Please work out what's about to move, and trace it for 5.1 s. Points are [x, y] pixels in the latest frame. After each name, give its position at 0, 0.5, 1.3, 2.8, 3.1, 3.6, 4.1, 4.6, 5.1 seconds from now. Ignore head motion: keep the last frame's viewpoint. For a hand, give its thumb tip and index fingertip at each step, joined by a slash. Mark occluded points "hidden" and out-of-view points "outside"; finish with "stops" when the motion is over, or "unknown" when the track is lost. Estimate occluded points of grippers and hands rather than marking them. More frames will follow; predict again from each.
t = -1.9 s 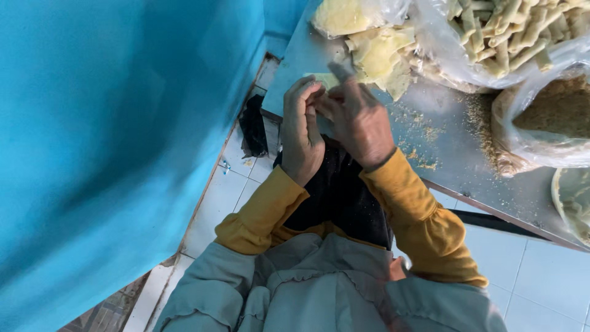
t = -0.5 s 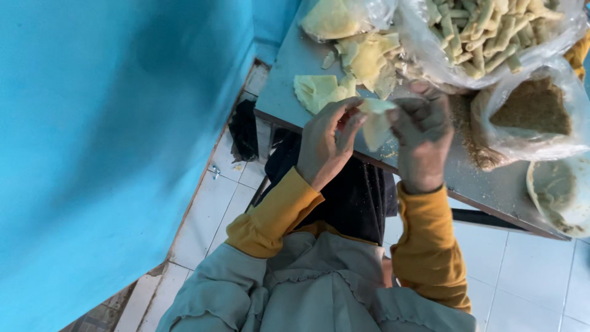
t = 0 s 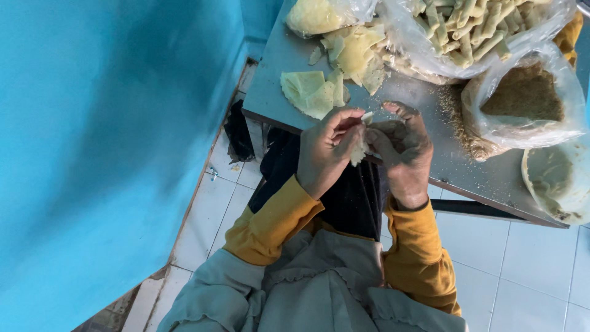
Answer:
triangular pale pastry wrapper: [360, 143] [369, 134] [368, 120] [366, 139] stops
left hand: [362, 128]/[362, 111] [350, 129]/[348, 117] [317, 89]/[319, 64] [341, 160]/[338, 148] [339, 158]/[337, 147] [342, 154]/[342, 145] [346, 154]/[344, 141] [344, 145]/[340, 138] [342, 140]/[341, 132]
right hand: [374, 135]/[388, 105] [383, 130]/[401, 109] [383, 113]/[402, 77] [528, 224]/[543, 201] [537, 230]/[535, 214] [428, 155]/[408, 135] [382, 145]/[372, 113] [518, 107]/[511, 93] [484, 104]/[505, 82]

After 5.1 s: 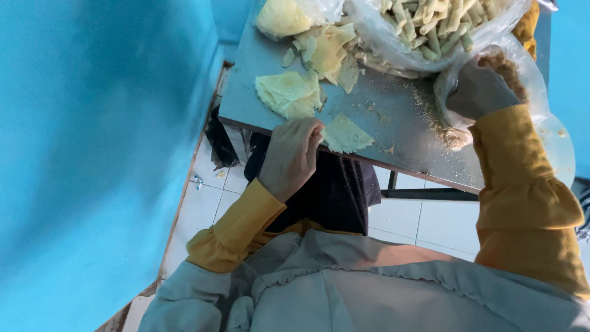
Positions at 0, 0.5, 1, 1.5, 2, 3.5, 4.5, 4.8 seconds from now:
triangular pale pastry wrapper: [346, 135] [346, 135] [346, 135] [344, 132] [344, 132] [346, 128] [343, 120] [342, 122]
left hand: [320, 137]/[319, 130] [322, 134]/[324, 126] [322, 136]/[322, 133] [319, 137]/[327, 122] [326, 136]/[333, 122] [337, 142]/[334, 134] [337, 132]/[339, 123] [340, 142]/[338, 128]
right hand: [455, 92]/[472, 70] [466, 86]/[464, 83] [361, 143]/[354, 132] [370, 131]/[370, 113] [363, 127]/[355, 100] [366, 131]/[372, 100] [349, 128]/[345, 99] [347, 135]/[349, 101]

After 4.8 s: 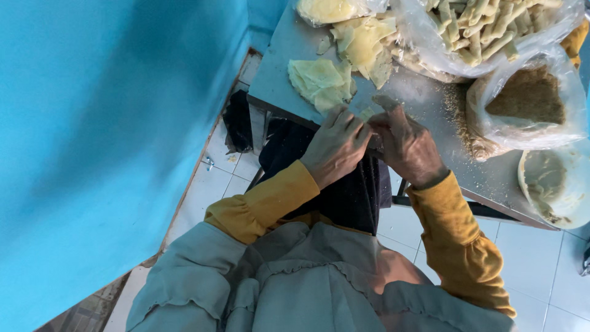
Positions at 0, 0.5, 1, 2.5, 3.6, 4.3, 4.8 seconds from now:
triangular pale pastry wrapper: hidden hidden hidden [325, 86] [364, 120] [370, 132] [370, 132]
left hand: [362, 141]/[362, 127] [356, 109]/[361, 103] [350, 118]/[353, 111] [305, 90]/[306, 61] [355, 138]/[357, 108] [347, 154]/[356, 137] [344, 152]/[355, 135]
right hand: [371, 135]/[380, 100] [371, 112]/[372, 77] [372, 118]/[374, 85] [384, 92]/[397, 52] [377, 123]/[389, 96] [525, 224]/[533, 200] [511, 217]/[524, 196]

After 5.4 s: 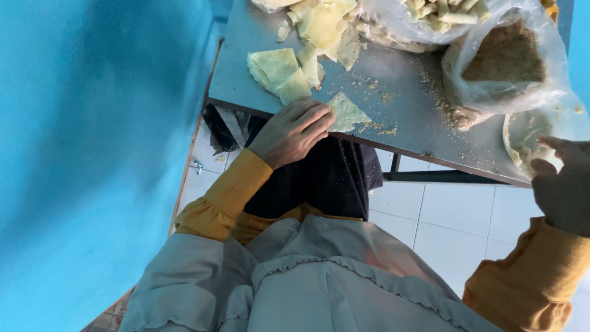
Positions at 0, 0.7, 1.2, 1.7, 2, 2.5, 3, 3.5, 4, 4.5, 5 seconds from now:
small torn wrapper scrap: [311, 66] [311, 66] [311, 66] [311, 66] [311, 66] [311, 66] [311, 66] [339, 40] [366, 30] [369, 33] [362, 63]
ragged pale wrapper piece: hidden hidden hidden hidden hidden hidden hidden hidden [310, 23] [296, 30] [284, 34]
left hand: [326, 137]/[331, 118] [327, 136]/[331, 116] [332, 136]/[333, 114] [330, 134]/[334, 120] [331, 136]/[334, 122] [331, 134]/[335, 121] [333, 135]/[336, 120] [325, 106]/[325, 94] [302, 17]/[302, 14] [288, 33]/[292, 10] [356, 62]/[355, 36]
right hand: [533, 163]/[535, 154] [517, 183]/[510, 172] [527, 172]/[520, 169] [346, 138]/[346, 97] [358, 116]/[358, 87] [379, 103]/[358, 93] [343, 69]/[327, 57] [367, 31]/outside [381, 12]/outside [399, 14]/outside [386, 38]/[379, 9]

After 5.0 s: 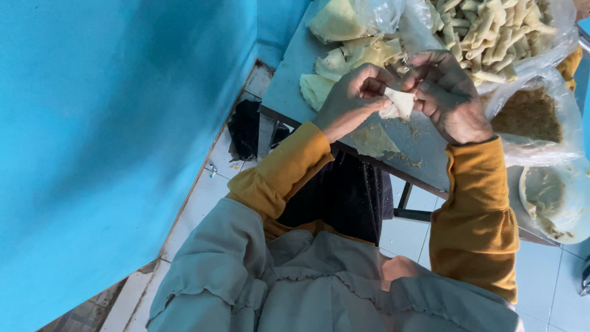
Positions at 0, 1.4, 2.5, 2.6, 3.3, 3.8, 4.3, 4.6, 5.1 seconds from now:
small torn wrapper scrap: [397, 103] [395, 125] [370, 146] [375, 143] [375, 143] [375, 143] [375, 143] [375, 143] hidden
left hand: [388, 101]/[392, 79] [389, 115]/[382, 116] [354, 153]/[359, 142] [356, 154]/[358, 143] [351, 158]/[357, 148] [350, 156]/[353, 144] [357, 148]/[351, 135] [350, 145]/[350, 134] [345, 144]/[347, 133]
right hand: [422, 86]/[418, 61] [403, 107]/[407, 82] [370, 144]/[369, 101] [380, 139]/[380, 102] [478, 136]/[485, 127] [484, 121]/[510, 103] [504, 131]/[517, 113] [498, 115]/[516, 105] [383, 149]/[380, 137]

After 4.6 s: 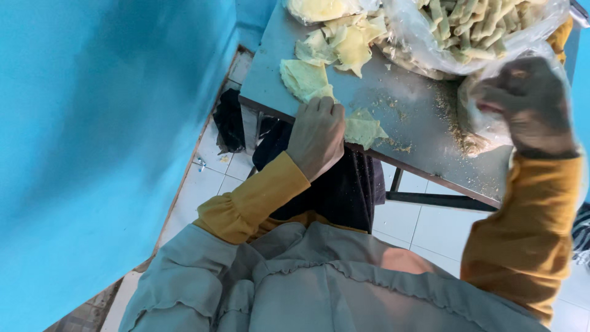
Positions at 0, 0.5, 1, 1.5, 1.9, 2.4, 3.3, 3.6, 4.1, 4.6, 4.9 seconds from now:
triangular pale pastry wrapper: [364, 130] [364, 130] [364, 128] [364, 128] [364, 124] [365, 123] [365, 126] [363, 123] [364, 116] [364, 108] [363, 106]
left hand: [338, 130]/[337, 119] [333, 129]/[334, 118] [338, 131]/[348, 115] [344, 139]/[359, 125] [353, 137]/[355, 128] [356, 128]/[355, 118] [349, 131]/[350, 118] [346, 119]/[347, 115] [347, 136]/[345, 125] [343, 113]/[355, 77] [315, 99]/[314, 94]
right hand: [487, 92]/[505, 80] [371, 133]/[367, 121] [387, 126]/[393, 105] [383, 124]/[387, 99] [376, 129]/[377, 106] [367, 122]/[373, 86] [369, 128]/[376, 102] [373, 118]/[376, 91] [367, 120]/[375, 95] [361, 135]/[370, 94] [367, 114]/[377, 73]

